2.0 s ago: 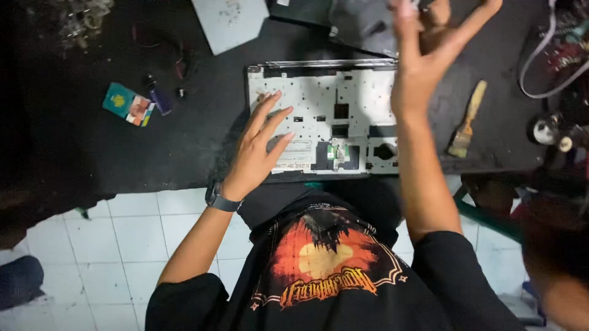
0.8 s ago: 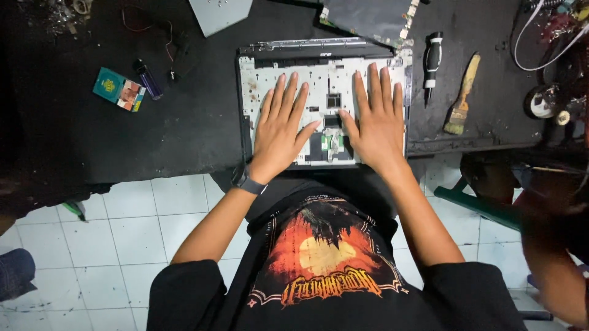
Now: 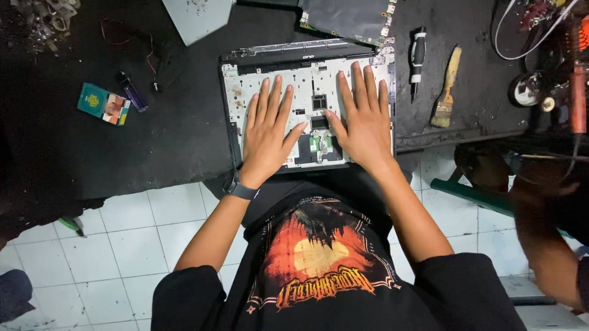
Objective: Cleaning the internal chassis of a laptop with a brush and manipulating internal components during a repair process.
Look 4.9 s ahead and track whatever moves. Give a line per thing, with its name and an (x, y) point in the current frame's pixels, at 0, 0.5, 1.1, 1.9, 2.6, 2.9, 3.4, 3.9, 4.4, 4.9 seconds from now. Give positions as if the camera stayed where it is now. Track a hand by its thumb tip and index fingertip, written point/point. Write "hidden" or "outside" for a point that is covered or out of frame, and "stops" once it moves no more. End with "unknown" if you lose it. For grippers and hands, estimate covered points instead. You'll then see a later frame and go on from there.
small paintbrush with pale wooden handle: (447, 88) (447, 88) (447, 88) (451, 83) (402, 64) (358, 100) (393, 61) (366, 75) (308, 144) (260, 127)
left hand: (307, 123)/(293, 85) (306, 123)/(292, 85) (308, 125)/(292, 86) (308, 124)/(294, 86) (308, 123)/(293, 86) (307, 124)/(293, 85) (306, 122)/(293, 85) (299, 117)/(289, 83) (287, 114)/(279, 80) (338, 142)/(335, 109)
right hand: (324, 111)/(339, 73) (376, 54)/(386, 58) (376, 42)/(380, 51) (449, 74)/(469, 85) (392, 68)/(395, 66) (354, 100)/(358, 94) (398, 71)/(393, 67) (365, 77)/(367, 75) (306, 150)/(309, 143) (257, 138)/(256, 140)

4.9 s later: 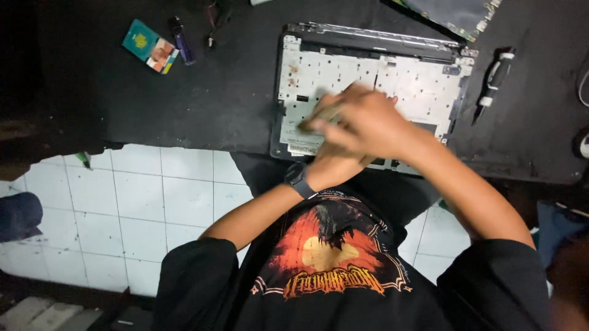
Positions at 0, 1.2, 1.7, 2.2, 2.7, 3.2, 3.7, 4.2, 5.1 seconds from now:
small paintbrush with pale wooden handle: (322, 116) (292, 45) (484, 81) (408, 188) (421, 179) (469, 131) (478, 134) (464, 141) (465, 140)
left hand: (388, 147)/(396, 111) (387, 149)/(392, 123) (395, 146)/(408, 122) (310, 138)/(327, 73) (308, 139)/(323, 76) stops
right hand: (316, 126)/(309, 126) (288, 54)/(286, 34) (477, 94)/(489, 90) (403, 188)/(406, 185) (424, 170)/(418, 187) (466, 129)/(471, 132) (469, 130)/(475, 131) (457, 135)/(461, 144) (463, 133)/(464, 151)

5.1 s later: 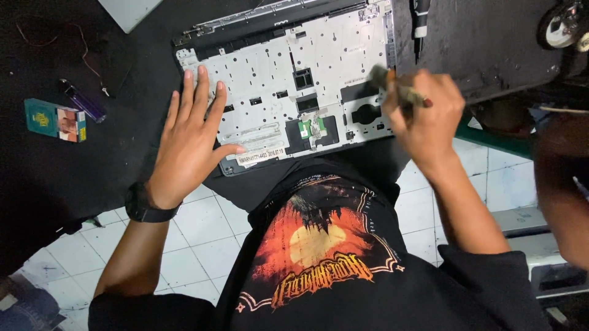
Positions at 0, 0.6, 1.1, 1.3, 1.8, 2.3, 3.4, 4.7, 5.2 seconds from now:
small paintbrush with pale wooden handle: (401, 89) (338, 115) (294, 125) (260, 159) (249, 160) (227, 111) (316, 82) (384, 148) (338, 156)
left hand: (243, 150)/(225, 83) (242, 149)/(222, 84) (237, 147)/(219, 86) (238, 149)/(218, 84) (226, 162)/(215, 88) (229, 164)/(206, 82) (226, 160)/(210, 83) (231, 159)/(215, 79) (234, 157)/(217, 78)
right hand: (397, 82)/(406, 101) (337, 113)/(336, 113) (293, 116)/(297, 123) (267, 166)/(267, 178) (253, 159)/(251, 172) (214, 114)/(228, 117) (311, 79)/(316, 83) (374, 137)/(382, 149) (336, 135)/(309, 141)

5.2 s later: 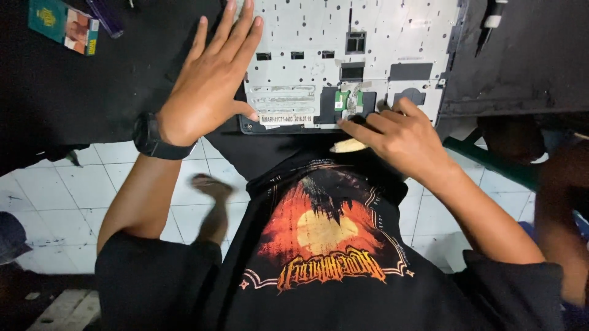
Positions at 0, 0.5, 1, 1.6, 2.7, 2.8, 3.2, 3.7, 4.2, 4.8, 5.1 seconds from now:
small paintbrush with pale wooden handle: (370, 141) (359, 138) (358, 134) (376, 122) (357, 139) (358, 139) (418, 117) (448, 126) (499, 140) (531, 155) (400, 115)
right hand: (372, 117)/(343, 117) (366, 118)/(352, 124) (367, 119)/(344, 122) (369, 105)/(353, 111) (358, 120)/(353, 119) (352, 127)/(354, 119) (387, 121)/(388, 118) (410, 149)/(408, 146) (455, 144)/(454, 147) (581, 138)/(506, 129) (382, 115)/(379, 108)

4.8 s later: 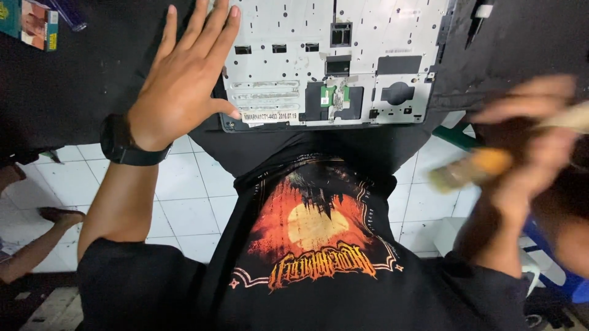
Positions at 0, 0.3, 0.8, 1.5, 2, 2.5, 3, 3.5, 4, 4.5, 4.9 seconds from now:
small paintbrush with pale wooden handle: (511, 150) (382, 109) (418, 70) (382, 111) (393, 94) (386, 64) (324, 43) (259, 14) (264, 7) (335, 14) outside
left hand: (238, 112)/(239, 11) (237, 114)/(238, 11) (237, 112)/(238, 11) (237, 115)/(238, 12) (237, 115)/(237, 11) (235, 112)/(238, 12) (232, 113)/(235, 13) (229, 113)/(225, 12) (227, 117)/(218, 7) (226, 114)/(220, 1) (228, 116)/(223, 6)
right hand: (559, 133)/(487, 123) (363, 109)/(361, 102) (385, 76)/(391, 78) (361, 119)/(361, 113) (372, 98)/(372, 101) (356, 69)/(360, 72) (312, 40)/(315, 59) (252, 23)/(255, 27) (251, 4)/(247, 14) (326, 9)/(329, 25) outside

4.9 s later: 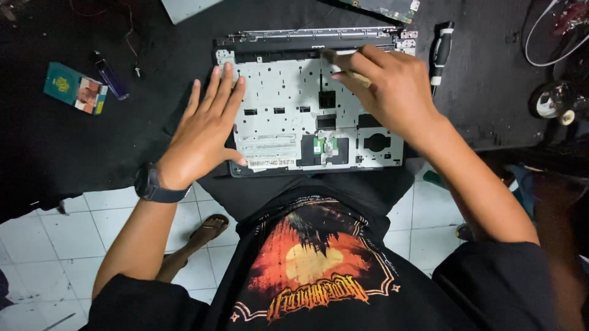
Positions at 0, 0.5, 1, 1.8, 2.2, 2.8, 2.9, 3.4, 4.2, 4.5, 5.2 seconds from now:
small paintbrush with pale wooden handle: (350, 70) (420, 69) (447, 59) (463, 36) (453, 46) (308, 76) (269, 81) (263, 71) (253, 54) (309, 50) (342, 149)
left hand: (242, 162)/(244, 80) (243, 164)/(245, 79) (244, 164)/(245, 78) (243, 163)/(245, 79) (244, 163)/(245, 78) (306, 148)/(300, 111) (307, 142)/(294, 102) (307, 136)/(296, 98) (306, 137)/(296, 98) (306, 137)/(296, 100) (290, 100)/(279, 63)
right hand: (334, 75)/(338, 72) (407, 71)/(416, 68) (430, 53)/(431, 72) (441, 30)/(440, 44) (437, 37)/(443, 52) (291, 85)/(294, 75) (257, 84)/(267, 81) unknown

